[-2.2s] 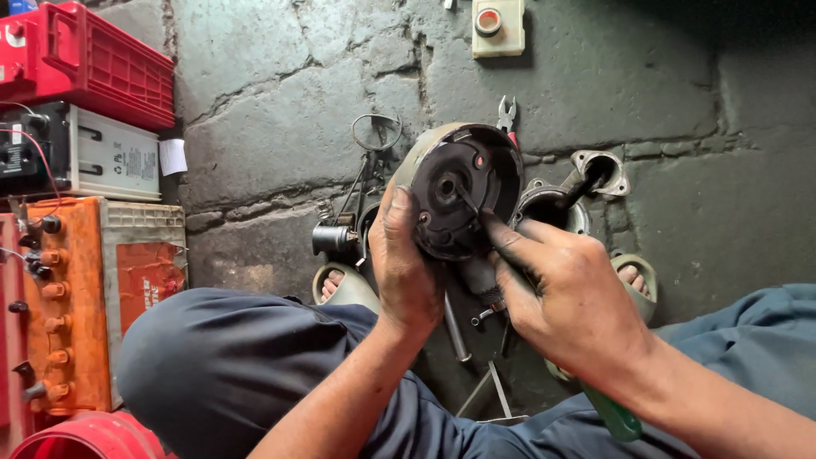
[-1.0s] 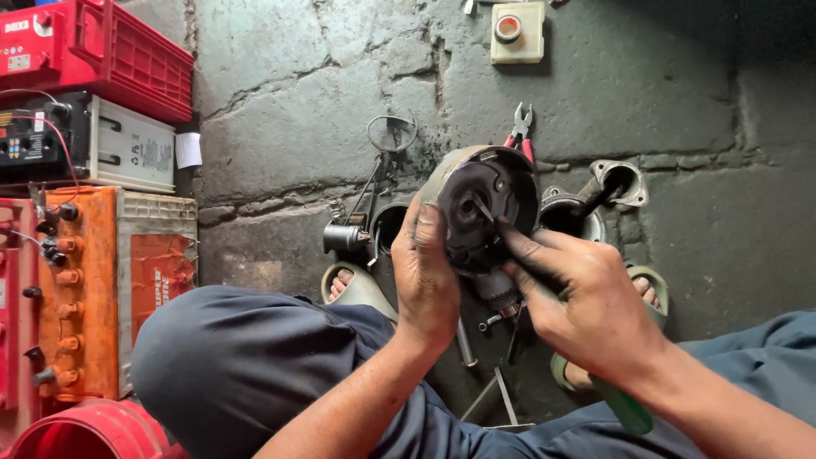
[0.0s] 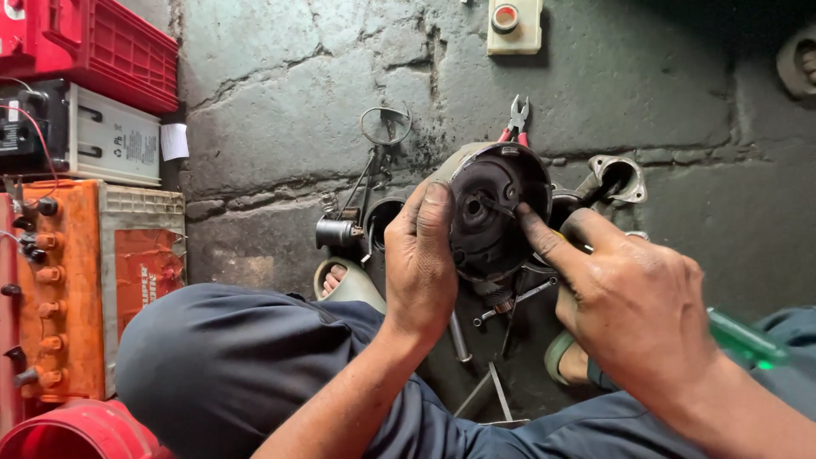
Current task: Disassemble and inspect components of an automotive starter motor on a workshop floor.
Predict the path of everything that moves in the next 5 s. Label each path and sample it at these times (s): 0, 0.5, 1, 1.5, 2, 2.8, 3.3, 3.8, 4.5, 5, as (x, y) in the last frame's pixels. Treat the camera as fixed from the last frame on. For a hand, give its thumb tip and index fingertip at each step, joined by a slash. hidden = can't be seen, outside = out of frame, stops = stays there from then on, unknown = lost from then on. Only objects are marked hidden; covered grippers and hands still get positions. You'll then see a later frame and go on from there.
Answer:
round metal starter motor end cover: (490, 210) (492, 215) (484, 246) (475, 261) (475, 297) (488, 293) (495, 309) (492, 312) (471, 222) (478, 225)
screwdriver with green handle and yellow shaft: (627, 278) (641, 278) (642, 271) (606, 301) (612, 283) (691, 230) (619, 208) (632, 218) (594, 271) (599, 279)
left hand: (435, 187)/(472, 165) (437, 189)/(477, 173) (450, 190)/(481, 214) (460, 196)/(462, 237) (468, 219)/(470, 270) (466, 216)/(482, 267) (498, 239)/(483, 289) (496, 240)/(482, 295) (381, 176)/(457, 152) (397, 181)/(454, 154)
right hand: (573, 286)/(520, 213) (588, 296)/(536, 215) (580, 313)/(522, 230) (563, 313)/(503, 247) (556, 314)/(485, 270) (637, 253)/(569, 187) (576, 194)/(554, 172) (583, 202)/(557, 177) (546, 228)/(518, 219) (574, 213)/(543, 204)

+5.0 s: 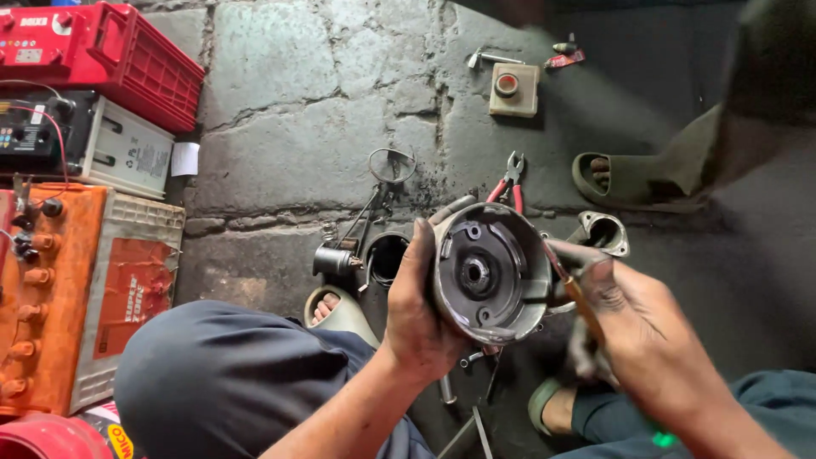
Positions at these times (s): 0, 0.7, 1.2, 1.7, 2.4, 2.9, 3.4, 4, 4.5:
round metal starter motor end cover: (490, 272) (483, 271) (495, 283) (498, 285) (495, 274) (501, 286) (510, 300) (509, 307) (514, 299)
screwdriver with green handle and yellow shaft: (600, 334) (637, 325) (649, 312) (698, 277) (678, 287) (681, 303) (689, 310) (711, 261) (670, 356)
left hand: (418, 223)/(472, 204) (458, 238)/(481, 208) (484, 249)/(500, 225) (459, 231)/(514, 253) (433, 216)/(524, 224) (456, 259)/(490, 220) (473, 273)/(509, 236) (465, 252)/(522, 264) (502, 307)/(517, 228)
right hand: (580, 269)/(549, 257) (555, 313)/(544, 280) (524, 297)/(533, 273) (557, 295)/(549, 263) (593, 306)/(572, 263) (548, 307)/(552, 278) (556, 313)/(557, 284) (569, 323)/(552, 279) (552, 323)/(545, 316)

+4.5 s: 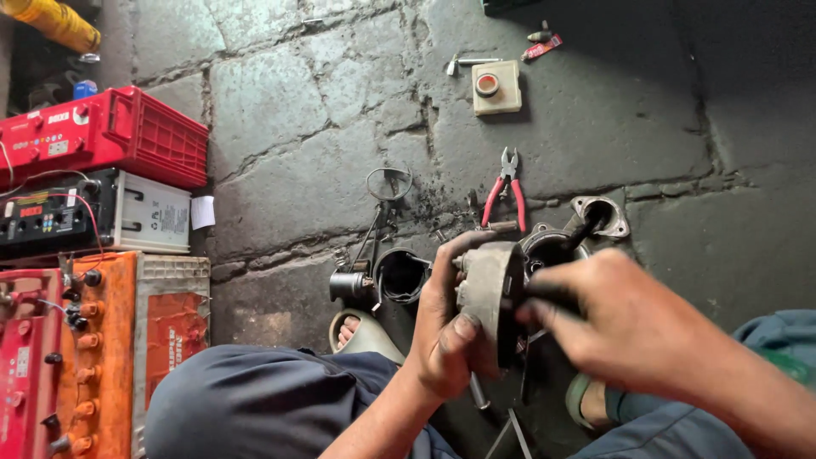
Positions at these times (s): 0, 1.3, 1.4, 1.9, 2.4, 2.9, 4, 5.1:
round metal starter motor end cover: (490, 306) (452, 289) (455, 289) (446, 291) (449, 283) (465, 285) (509, 389) (421, 351)
screwdriver with green handle and yellow shaft: (663, 338) (682, 297) (683, 298) (688, 224) (731, 228) (723, 265) (609, 348) (692, 394)
left hand: (472, 318)/(489, 233) (364, 257)/(435, 234) (366, 257)/(436, 235) (360, 254)/(448, 227) (362, 248)/(453, 227) (383, 252)/(482, 238) (465, 278)/(556, 325) (377, 421)/(434, 270)
right hand: (543, 320)/(536, 313) (581, 284)/(573, 246) (585, 281)/(576, 246) (616, 254)/(618, 192) (745, 217)/(688, 184) (685, 268)/(654, 249) (518, 324)/(502, 293) (667, 359)/(634, 363)

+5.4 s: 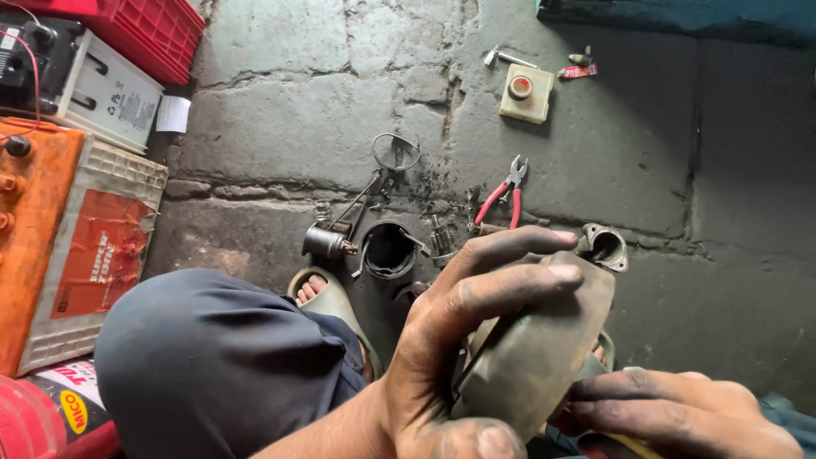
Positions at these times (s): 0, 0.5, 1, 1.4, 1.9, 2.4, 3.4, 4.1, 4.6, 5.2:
round metal starter motor end cover: (535, 347) (531, 368) (534, 364) (547, 376) (533, 375) (523, 362) (524, 385) (501, 403) (535, 394) (532, 364)
left hand: (497, 428)/(550, 262) outside/(551, 281) outside/(542, 297) outside/(559, 317) outside/(535, 325) (482, 457)/(546, 285) outside/(540, 319) outside/(525, 296) outside/(554, 318) outside/(527, 306)
right hand: (624, 456)/(586, 410) (613, 428)/(588, 404) (619, 433)/(594, 408) (612, 406)/(597, 384) (606, 377)/(589, 361) (566, 401)/(565, 371) (593, 383)/(574, 359) (546, 424)/(530, 400) (612, 442)/(599, 413) (574, 395)/(572, 369)

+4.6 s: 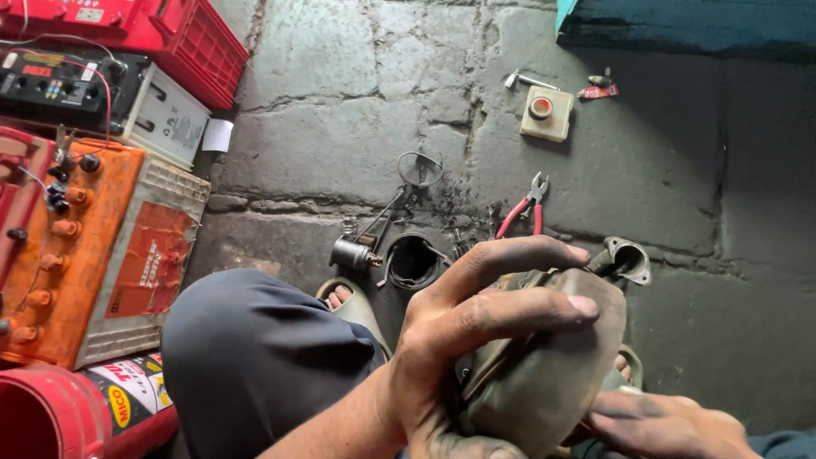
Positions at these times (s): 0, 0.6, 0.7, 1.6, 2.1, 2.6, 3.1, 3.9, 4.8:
round metal starter motor end cover: (546, 360) (543, 341) (547, 345) (539, 262) (524, 251) (522, 284) (528, 284) (538, 303) (542, 309)
screwdriver with green handle and yellow shaft: hidden (636, 437) (646, 435) (770, 414) (775, 400) (690, 438) (614, 452) (634, 445) (593, 424)
left hand: outside/(563, 302) (499, 438)/(538, 293) (502, 436)/(540, 294) (554, 321)/(583, 221) (540, 299)/(528, 188) (431, 255)/(533, 177) (458, 256)/(547, 197) (420, 228)/(543, 194) (453, 233)/(534, 240)
right hand: (628, 452)/(614, 421) (588, 402)/(586, 376) (591, 413)/(571, 386) (679, 330)/(652, 306) (679, 332)/(648, 311) (616, 405)/(610, 360) (562, 437)/(553, 397) (582, 416)/(581, 383) (591, 439)/(582, 404)

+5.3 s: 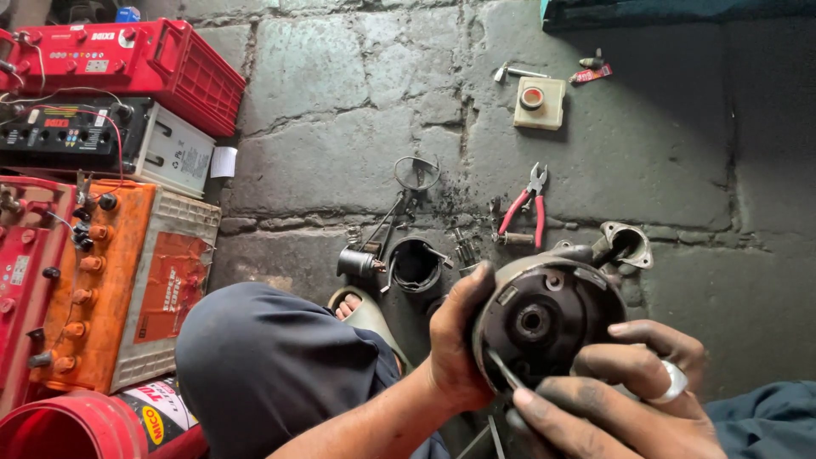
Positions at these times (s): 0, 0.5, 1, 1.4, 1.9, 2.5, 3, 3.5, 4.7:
round metal starter motor end cover: (547, 325) (544, 321) (544, 324) (545, 316) (530, 321) (528, 329) (532, 339) (550, 342) (537, 341)
screwdriver with green handle and yellow shaft: (551, 431) (555, 442) (555, 443) (672, 400) (697, 396) (621, 424) (569, 414) (623, 420) (600, 406)
left hand: (480, 263)/(549, 279) (477, 261)/(542, 279) (472, 259)/(538, 281) (466, 267)/(539, 274) (456, 302)/(526, 233) (446, 312)/(527, 237) (447, 317)/(535, 243) (451, 287)/(548, 239) (452, 320)/(549, 243)
right hand: (523, 422)/(522, 397) (504, 402)/(512, 377) (510, 402)/(515, 376) (587, 330)/(601, 302) (596, 353)/(594, 317) (562, 366)/(565, 332) (541, 396)/(539, 367) (562, 385)/(566, 352) (559, 391)/(566, 352)

